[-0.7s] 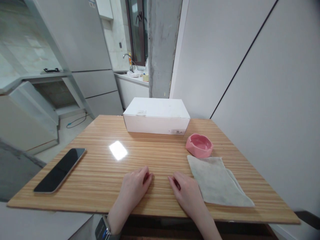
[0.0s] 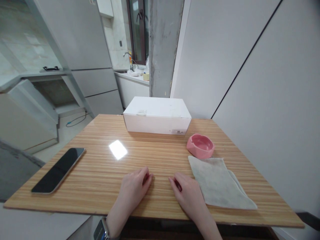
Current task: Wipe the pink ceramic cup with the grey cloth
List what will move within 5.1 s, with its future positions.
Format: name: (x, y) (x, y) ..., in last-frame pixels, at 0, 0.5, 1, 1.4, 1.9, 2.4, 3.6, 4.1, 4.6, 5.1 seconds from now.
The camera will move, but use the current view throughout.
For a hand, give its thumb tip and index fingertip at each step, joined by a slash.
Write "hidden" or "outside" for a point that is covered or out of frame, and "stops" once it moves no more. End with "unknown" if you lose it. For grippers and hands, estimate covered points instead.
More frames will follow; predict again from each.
pink ceramic cup: (201, 146) (201, 146) (201, 146) (201, 146) (201, 146) (201, 146) (162, 137) (121, 136) stops
left hand: (150, 174)/(147, 180) (150, 175)/(147, 181) (150, 174)/(147, 180) (150, 174)/(147, 180) (150, 175)/(147, 180) (151, 174)/(148, 179) (167, 148)/(159, 126) (128, 143)/(115, 130) (128, 143)/(113, 127) (191, 185)/(202, 178)
right hand: (171, 178)/(175, 188) (172, 178)/(175, 188) (172, 178)/(175, 188) (172, 178)/(175, 188) (172, 179)/(175, 189) (171, 179)/(175, 188) (172, 180)/(175, 190) (172, 179)/(174, 190) (172, 179)/(175, 190) (185, 192)/(185, 207)

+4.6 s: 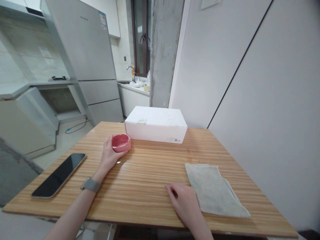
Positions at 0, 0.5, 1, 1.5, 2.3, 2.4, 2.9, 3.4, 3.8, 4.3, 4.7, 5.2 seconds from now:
grey cloth: (214, 191) (214, 191) (179, 183) (101, 180) (94, 177) stops
left hand: (127, 150)/(115, 134) (186, 191)/(197, 185) (161, 182)/(168, 180) (82, 184)/(85, 178) (149, 184)/(150, 190) stops
right hand: (169, 186)/(171, 197) (180, 197)/(180, 212) (188, 201)/(188, 221) (186, 195)/(189, 216) (166, 186)/(167, 195) stops

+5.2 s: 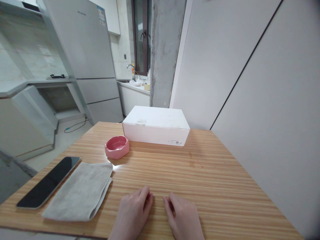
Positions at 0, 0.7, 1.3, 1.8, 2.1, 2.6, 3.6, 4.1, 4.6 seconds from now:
pink ceramic cup: (117, 147) (117, 147) (117, 147) (117, 147) (117, 147) (119, 146) (158, 151) stops
grey cloth: (82, 191) (82, 191) (82, 191) (82, 191) (82, 191) (82, 191) (82, 191) (103, 188) (119, 185)
left hand: (148, 194)/(148, 201) (148, 193)/(149, 200) (148, 194)/(148, 201) (148, 194)/(148, 201) (142, 180)/(143, 176) (125, 149)/(113, 137) (160, 160)/(155, 139) unknown

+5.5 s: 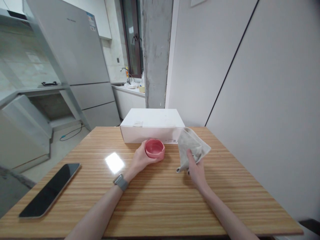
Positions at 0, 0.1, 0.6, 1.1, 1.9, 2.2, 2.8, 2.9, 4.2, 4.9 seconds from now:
pink ceramic cup: (155, 149) (157, 150) (156, 154) (156, 157) (150, 171) (153, 166) (152, 172) (153, 172) (155, 166) (155, 170)
grey cloth: (192, 148) (176, 143) (163, 162) (165, 159) (159, 173) (159, 167) (160, 176) (161, 176) (162, 170) (163, 174)
left hand: (161, 159)/(154, 141) (162, 160)/(155, 141) (150, 146)/(158, 144) (156, 148)/(160, 151) (155, 152)/(160, 158) (154, 152)/(160, 158) (153, 151)/(161, 158) (155, 153)/(163, 160) (153, 152)/(161, 155) (154, 151)/(163, 158)
right hand: (187, 152)/(186, 145) (172, 152)/(169, 144) (168, 180)/(159, 163) (166, 174)/(158, 159) (161, 181)/(150, 174) (162, 177)/(154, 168) (162, 180)/(157, 177) (162, 181)/(157, 178) (164, 177)/(158, 170) (163, 179)/(158, 176)

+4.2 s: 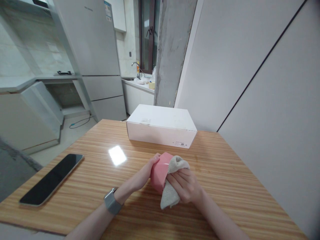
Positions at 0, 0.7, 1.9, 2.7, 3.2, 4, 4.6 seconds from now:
grey cloth: (173, 183) (173, 190) (171, 185) (171, 189) (179, 179) (174, 178) (172, 185)
left hand: (160, 155)/(168, 159) (161, 155)/(170, 163) (165, 158)/(172, 169) (158, 153)/(168, 160) (164, 164)/(167, 152) (160, 153)/(160, 171) (162, 155)/(170, 163)
right hand: (171, 187)/(163, 176) (169, 189)/(163, 183) (170, 186)/(162, 182) (167, 188)/(162, 182) (175, 192)/(170, 166) (171, 187)/(166, 170) (170, 183)/(165, 179)

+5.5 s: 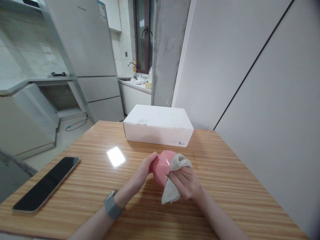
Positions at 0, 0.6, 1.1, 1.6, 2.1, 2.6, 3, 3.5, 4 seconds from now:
pink ceramic cup: (163, 168) (170, 165) (157, 173) (167, 165) (158, 171) (163, 166) (163, 168) (157, 174) (171, 164)
grey cloth: (174, 179) (183, 173) (169, 186) (179, 174) (169, 182) (174, 174) (175, 180) (169, 185) (182, 171)
left hand: (159, 153)/(168, 159) (167, 164)/(174, 162) (157, 152)/(163, 162) (166, 164)/(173, 163) (157, 153)/(160, 163) (162, 158)/(161, 173) (155, 153)/(163, 162) (158, 154)/(163, 161) (162, 160)/(168, 159)
right hand: (171, 182)/(165, 174) (177, 189)/(172, 165) (167, 189)/(160, 180) (175, 189)/(170, 164) (166, 187)/(159, 178) (172, 190)/(166, 166) (170, 184)/(165, 174) (167, 186)/(161, 181) (179, 187)/(175, 161)

